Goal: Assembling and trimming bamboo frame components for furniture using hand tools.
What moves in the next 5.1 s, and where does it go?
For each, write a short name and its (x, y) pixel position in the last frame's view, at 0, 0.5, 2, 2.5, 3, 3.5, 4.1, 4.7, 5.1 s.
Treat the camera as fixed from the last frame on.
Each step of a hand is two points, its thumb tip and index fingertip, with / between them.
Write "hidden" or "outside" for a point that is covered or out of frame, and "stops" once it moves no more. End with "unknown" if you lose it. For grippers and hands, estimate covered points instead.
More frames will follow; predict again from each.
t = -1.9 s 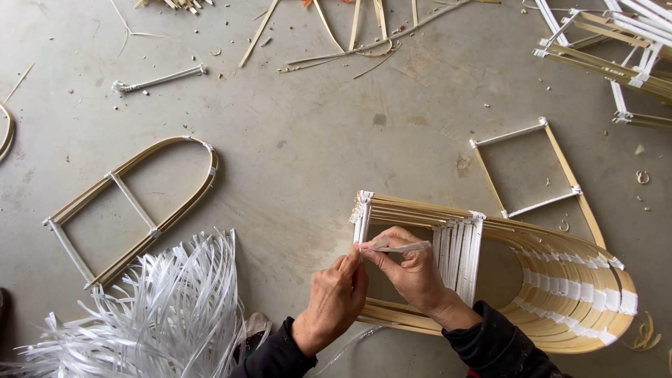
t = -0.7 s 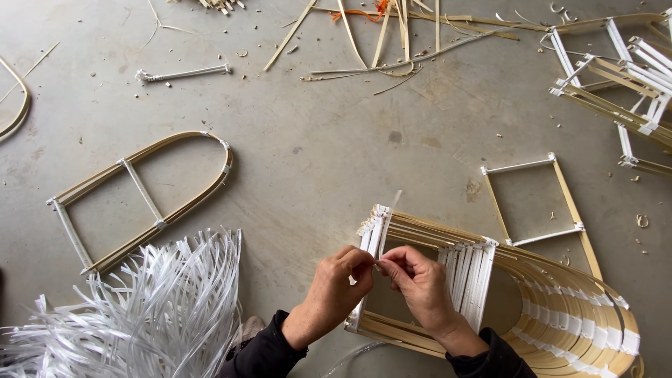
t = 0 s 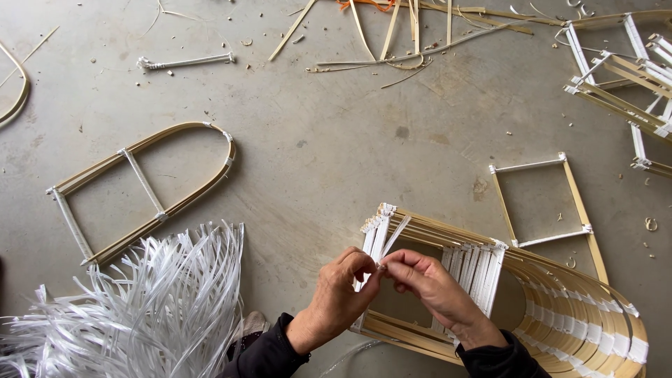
stack of arched bamboo frames: (491, 294) (491, 294) (491, 294) (491, 294) (491, 294) (491, 294) (411, 234) (365, 223) (368, 225)
white plastic tie strip: (385, 250) (373, 262) (315, 174) stops
white plastic tie strip: hidden hidden (346, 320) (593, 280) outside (609, 256) (487, 222) (494, 229) (496, 231)
left hand: (378, 273)/(374, 270) (354, 280)/(349, 275) (328, 298)/(347, 258) unknown
right hand: (394, 262)/(383, 268) (391, 256)/(390, 251) (325, 365)/(308, 377) (567, 319)/(524, 323) (637, 342)/(616, 330) (561, 297)/(543, 295) (461, 271)/(449, 270) (475, 276)/(461, 275) (472, 274)/(459, 272)

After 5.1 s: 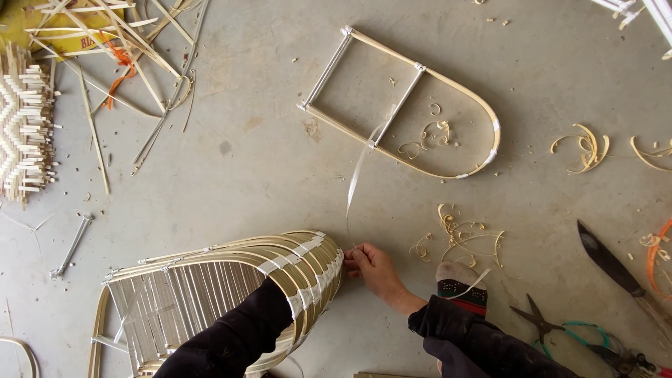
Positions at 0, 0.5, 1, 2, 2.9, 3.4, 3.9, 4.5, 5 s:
white plastic tie strip: (351, 194) (315, 201) (308, 221) (310, 289) (303, 305) (305, 309) (309, 296) (309, 295) (296, 281)
left hand: (282, 350)/(292, 338) (282, 345)/(292, 330) (301, 278)/(310, 267) (257, 324)/(267, 319) (297, 310)/(309, 296) (299, 315)/(309, 300) (301, 333)/(310, 319) (267, 295)/(288, 319) (250, 283)/(265, 319)
right hand: (355, 251)/(346, 256) (341, 258)/(339, 261) (374, 255)/(362, 254) (325, 294)/(311, 281) (309, 299)/(300, 276) (311, 311)/(309, 293) (320, 296)/(314, 304) (332, 259)/(333, 265) (335, 268)/(333, 279)

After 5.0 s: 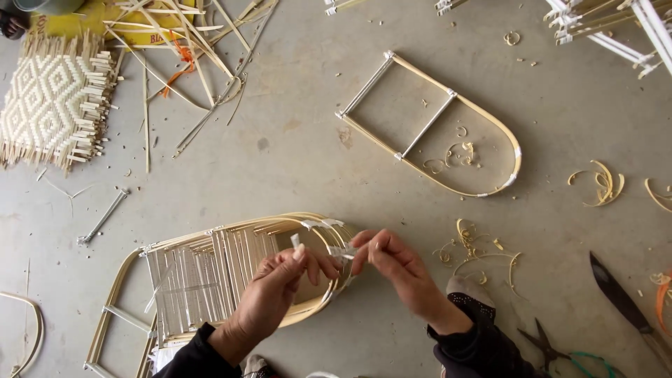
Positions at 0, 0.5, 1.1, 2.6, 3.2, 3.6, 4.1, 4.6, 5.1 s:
white plastic tie strip: (341, 253) (362, 290) (361, 290) (382, 220) (390, 237) (358, 234) (365, 235) stops
left hand: (302, 247)/(310, 282) (336, 275)/(311, 305) (332, 263)/(303, 289) (370, 264)/(365, 232) (361, 253)/(361, 249) (360, 256)/(358, 250) (367, 263)/(365, 253) (369, 261)/(362, 256) (357, 264)/(354, 242)
right hand: (376, 248)/(373, 258) (381, 296)/(386, 294) (384, 284)/(387, 282) (371, 244)/(365, 244) (375, 246)/(366, 239) (372, 251)/(365, 250) (377, 245)/(365, 251) (381, 254)/(371, 252) (384, 222)/(380, 220)

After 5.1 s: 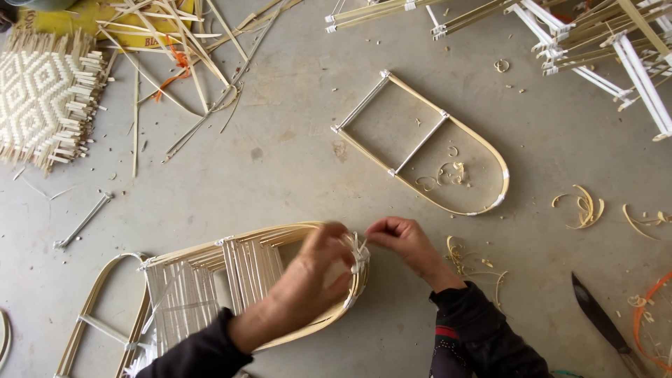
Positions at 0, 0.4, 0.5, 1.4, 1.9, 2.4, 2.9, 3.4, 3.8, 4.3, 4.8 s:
stack of arched bamboo frames: (250, 286) (258, 291) (263, 287) (314, 260) (314, 261) (312, 253) (318, 256) (308, 262) (298, 270) (299, 266) (307, 275)
white plastic tie strip: (359, 250) (364, 247) (351, 211) (279, 142) (279, 144) (278, 141) (289, 145) (309, 144) (315, 152) (312, 148) hidden
left hand: (348, 276)/(347, 255) (277, 232)/(280, 220) (266, 220)/(270, 202) (250, 184)/(252, 175) (253, 190)/(258, 180) (225, 176)/(261, 189) (235, 183)/(271, 195) (245, 169)/(282, 183) (247, 170)/(281, 183) (276, 203)/(275, 197) (254, 308)/(266, 280)
right hand: (373, 238)/(369, 236) (407, 243)/(399, 240) (407, 238)/(397, 234) (312, 157)/(322, 161) (322, 168)/(322, 164) (338, 183)/(340, 174) (350, 200)/(348, 197) (355, 219)/(351, 207) (349, 233)/(343, 222) (353, 225)/(355, 210) (407, 226)/(394, 200)

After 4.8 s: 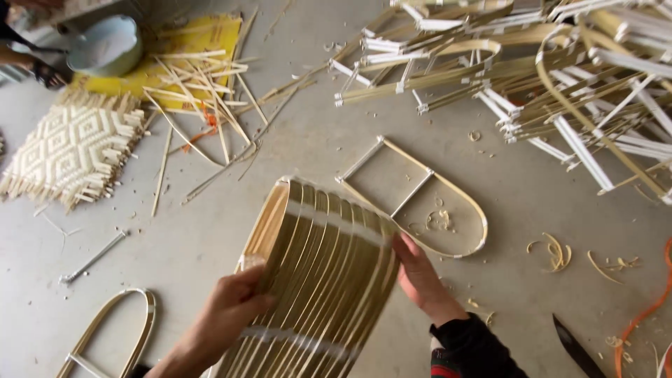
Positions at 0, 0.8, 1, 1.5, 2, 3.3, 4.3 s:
stack of arched bamboo frames: (313, 289) (313, 290) (304, 301) (323, 266) (309, 252) (322, 253) (334, 255)
white plastic tie strip: hidden hidden hidden hidden hidden (305, 351) (319, 350)
left hand: (276, 299)/(286, 277) outside/(253, 270) (304, 371)/(319, 263) (282, 351)/(248, 229) (274, 249)/(282, 247) (281, 308)/(295, 309) (280, 303)/(299, 307)
right hand: (402, 241)/(390, 226) (347, 331)/(339, 295) (344, 339)/(338, 307) (352, 347)/(345, 313) (387, 240)/(375, 235) (377, 308)/(377, 291) (384, 305)/(380, 285)

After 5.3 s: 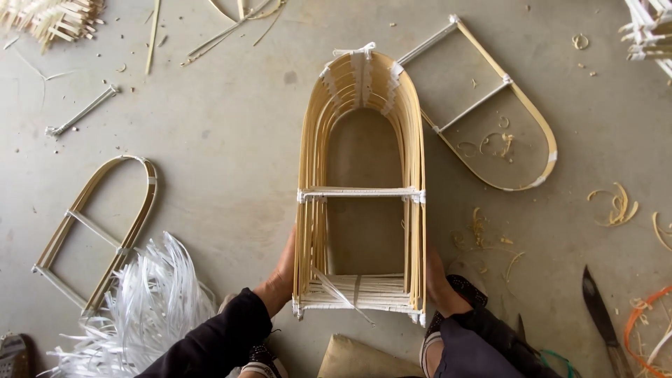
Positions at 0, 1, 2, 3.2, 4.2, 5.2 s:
stack of arched bamboo frames: (361, 192) (358, 186) (385, 142) (343, 164) stops
white plastic tie strip: (344, 297) (349, 298) (390, 240) (320, 267) stops
white plastic tie strip: (359, 49) (342, 39) outside (345, 11) (347, 9) (347, 19)
left hand: (296, 219)/(322, 237) (290, 226)/(324, 232) (285, 239)/(322, 230) (304, 263)/(300, 260) (307, 261)/(304, 266) (303, 262)/(300, 259)
right hand: (420, 240)/(411, 228) (432, 239)/(407, 226) (456, 241)/(452, 231) (398, 228)/(394, 208) (400, 228)/(396, 208) (407, 223)/(400, 210)

